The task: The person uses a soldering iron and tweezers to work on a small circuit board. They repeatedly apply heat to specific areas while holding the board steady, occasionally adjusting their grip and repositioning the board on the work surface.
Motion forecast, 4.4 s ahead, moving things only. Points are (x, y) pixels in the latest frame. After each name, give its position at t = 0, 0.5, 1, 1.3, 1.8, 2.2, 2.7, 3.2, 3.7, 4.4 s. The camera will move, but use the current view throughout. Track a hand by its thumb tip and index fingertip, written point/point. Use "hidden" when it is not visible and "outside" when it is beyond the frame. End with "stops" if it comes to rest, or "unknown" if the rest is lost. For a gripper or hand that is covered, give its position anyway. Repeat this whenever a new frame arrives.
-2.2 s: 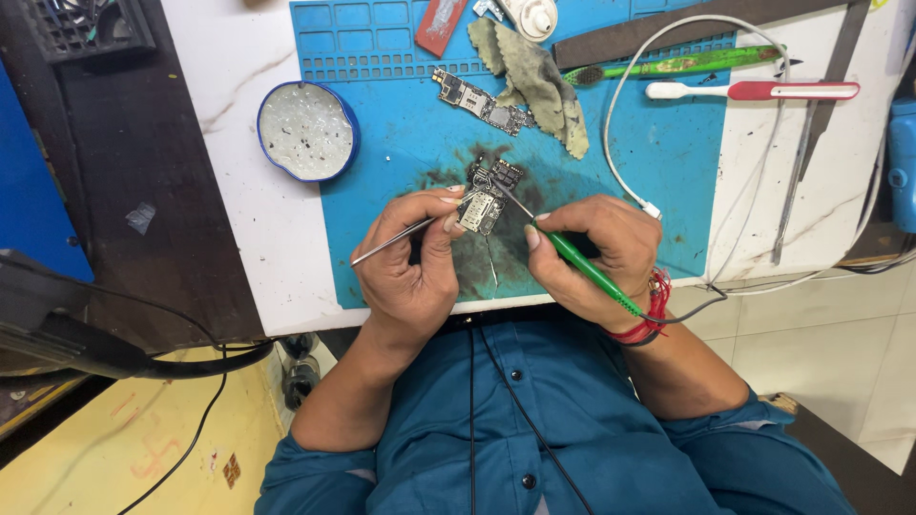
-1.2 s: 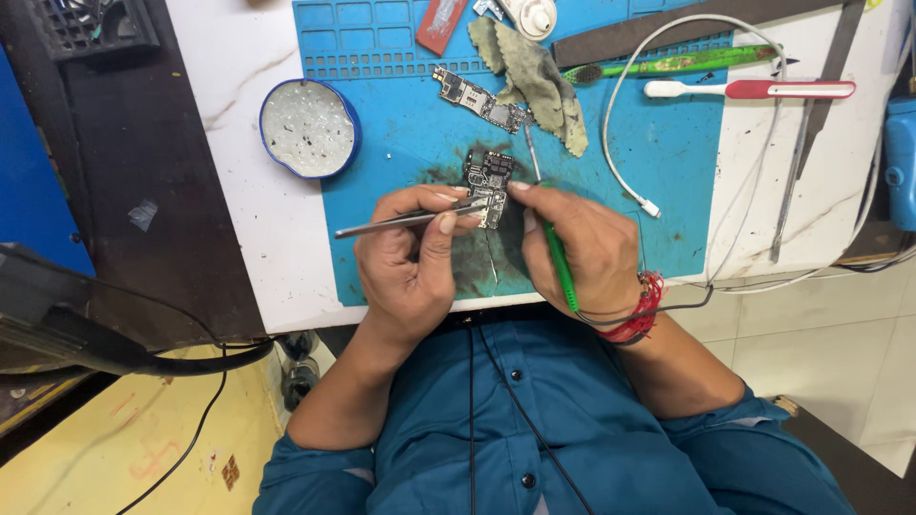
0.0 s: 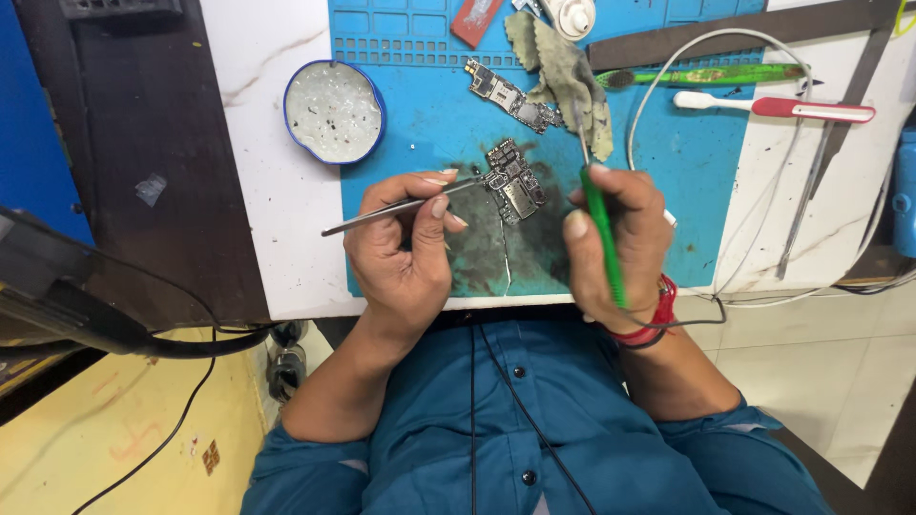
green soldering iron: (598, 215) (599, 241) (591, 238) stops
metal tweezers: (401, 207) (413, 211) stops
left hand: (440, 197)/(433, 183) (455, 195)/(448, 182) stops
right hand: (575, 216)/(599, 179) (562, 211)/(573, 211) stops

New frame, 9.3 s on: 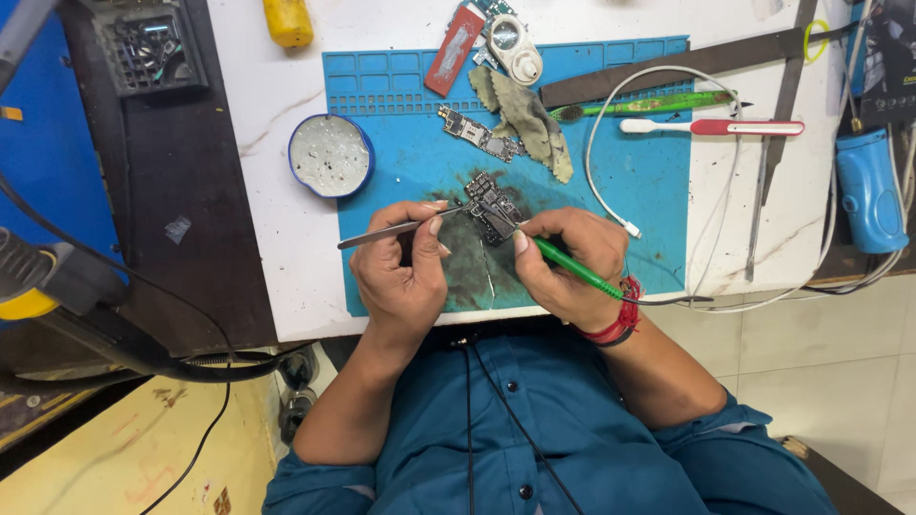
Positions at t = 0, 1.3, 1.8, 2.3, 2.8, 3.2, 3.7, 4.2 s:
green soldering iron: (554, 255) (561, 262) (553, 278) (548, 273) stops
small black circuit board: (491, 207) (479, 200) stops
right hand: (523, 235)/(531, 229) (522, 231)/(518, 199) (523, 255)/(534, 253) stops

